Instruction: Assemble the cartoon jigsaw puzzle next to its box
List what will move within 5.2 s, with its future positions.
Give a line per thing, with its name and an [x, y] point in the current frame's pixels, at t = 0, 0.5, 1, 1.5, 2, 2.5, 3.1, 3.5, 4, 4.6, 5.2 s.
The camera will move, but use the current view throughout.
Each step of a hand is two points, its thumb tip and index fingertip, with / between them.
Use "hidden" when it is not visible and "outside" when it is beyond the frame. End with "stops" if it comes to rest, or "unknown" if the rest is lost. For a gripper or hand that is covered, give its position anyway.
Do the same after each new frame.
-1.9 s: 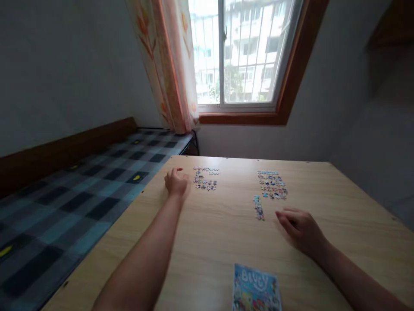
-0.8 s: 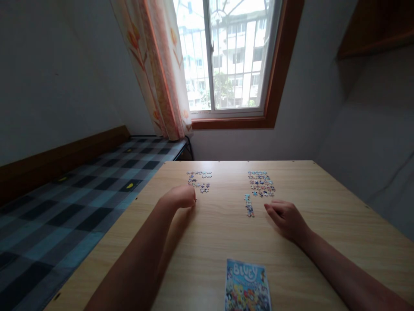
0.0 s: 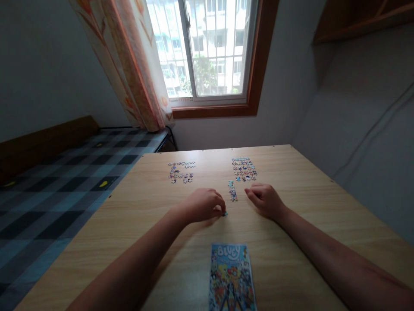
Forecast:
small bluish jigsaw piece: [224, 213] [226, 212] [227, 209] [233, 204] [235, 201] stops
left hand: [219, 213]/[224, 216] [221, 214]/[224, 215] [220, 212]/[227, 209] [228, 205]/[235, 202] [232, 203]/[236, 201] [235, 204]/[237, 202] [234, 203]/[237, 200] [231, 201]/[234, 199] [230, 198]/[234, 199] [223, 188]/[219, 202] [219, 186]/[211, 199]
right hand: [246, 190]/[257, 204] [243, 195]/[237, 196] [242, 195]/[237, 195] [241, 196]/[236, 196] [241, 196]/[235, 197] [241, 196]/[235, 198] [242, 196]/[236, 197] [246, 195]/[241, 197] [248, 193]/[247, 198] [247, 196]/[260, 205] [246, 193]/[257, 204]

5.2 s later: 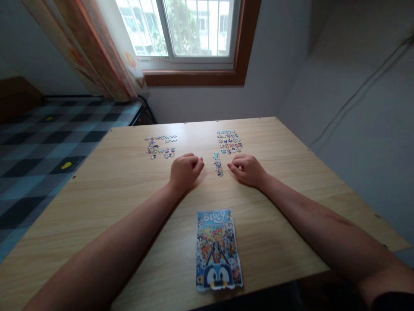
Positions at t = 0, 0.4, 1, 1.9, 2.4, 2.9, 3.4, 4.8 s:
small pale multicolored jigsaw piece: hidden hidden hidden [165, 171] [214, 195] [217, 196] [218, 193] [220, 187]
left hand: [201, 159]/[193, 173] [203, 165]/[195, 175] [210, 177]/[201, 183] [164, 177]/[165, 175] [206, 193]/[215, 195] [215, 194]/[210, 195] [210, 191]/[212, 195] [215, 186]/[215, 188]
right hand: [229, 165]/[240, 175] [228, 170]/[227, 175] [227, 173]/[225, 177] [227, 173]/[226, 177] [226, 171]/[225, 176] [226, 171]/[226, 176] [226, 170]/[223, 173] [227, 171]/[223, 173]

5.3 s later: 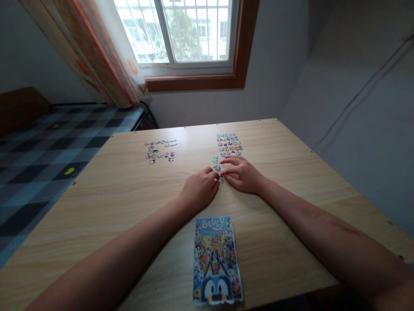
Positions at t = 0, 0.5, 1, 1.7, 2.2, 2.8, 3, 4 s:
left hand: [217, 181]/[218, 181] [218, 181]/[217, 186] [214, 179]/[216, 180] [219, 183]/[216, 174] [220, 181]/[218, 170] [219, 180]/[216, 168] [217, 181]/[212, 166] [196, 165]/[187, 153]
right hand: [225, 176]/[220, 177] [225, 176]/[220, 178] [227, 171]/[223, 173] [227, 174]/[225, 178] [229, 174]/[228, 178] [229, 173]/[229, 178] [231, 168]/[229, 172] [233, 165]/[230, 168]

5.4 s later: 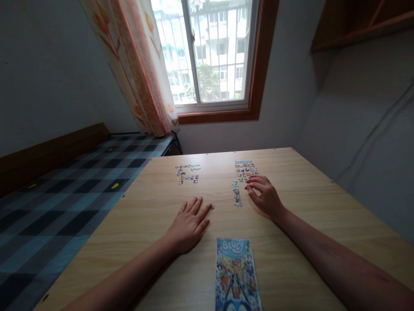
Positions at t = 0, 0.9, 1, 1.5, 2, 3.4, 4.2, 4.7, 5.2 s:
small pink-purple jigsaw piece: [212, 207] [226, 199] [227, 200] [238, 207] stops
left hand: [207, 220]/[210, 205] [226, 199]/[228, 199] [226, 200]/[228, 199] [237, 211]/[239, 208] [240, 209]/[240, 204] [239, 207]/[240, 203] [239, 208]/[240, 203] [231, 207]/[236, 202] [231, 206]/[238, 203]
right hand: [249, 187]/[245, 191] [244, 199]/[239, 199] [244, 200]/[239, 200] [245, 197]/[239, 197] [245, 195]/[240, 196] [245, 198]/[239, 199] [246, 197]/[240, 197] [245, 202]/[240, 200] [245, 203]/[241, 204]

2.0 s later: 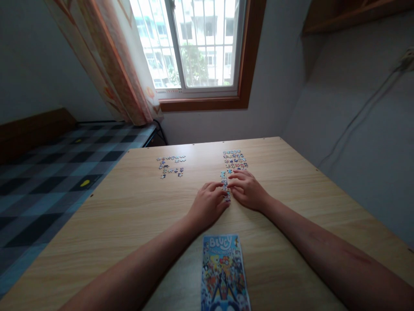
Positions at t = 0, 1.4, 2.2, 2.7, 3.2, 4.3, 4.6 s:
left hand: [227, 203]/[228, 197] [226, 201]/[227, 196] [226, 202]/[227, 197] [218, 202]/[223, 196] [218, 201]/[225, 197] [225, 203]/[230, 202] [225, 203]/[230, 202]
right hand: [232, 189]/[227, 189] [232, 191]/[227, 192] [233, 190]/[227, 191] [233, 196]/[227, 193] [232, 197]/[228, 199] [234, 199]/[229, 193] [235, 199]/[229, 193]

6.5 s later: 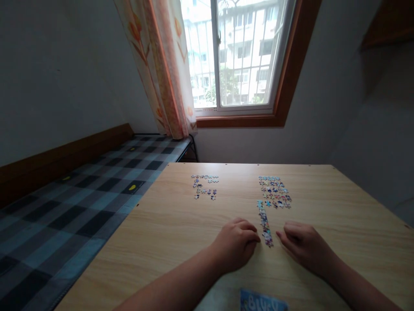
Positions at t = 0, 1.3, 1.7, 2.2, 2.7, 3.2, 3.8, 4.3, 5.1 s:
small purple-white jigsaw piece: hidden [214, 199] [247, 227] [252, 231] [270, 243] [273, 242] [274, 245] stops
left hand: [256, 243]/[262, 246] [239, 216]/[240, 218] [246, 227]/[248, 232] [245, 230]/[252, 230] [265, 245]/[270, 245] [270, 245]/[272, 243] [273, 246]/[273, 248] [274, 247]/[271, 249] [268, 241]/[270, 243]
right hand: [278, 233]/[297, 247] [276, 229]/[291, 243] [276, 228]/[292, 241] [278, 230]/[295, 243] [275, 228]/[269, 227] [272, 231]/[271, 235] [273, 231]/[272, 234] [271, 237]/[272, 236] [280, 226]/[289, 236]

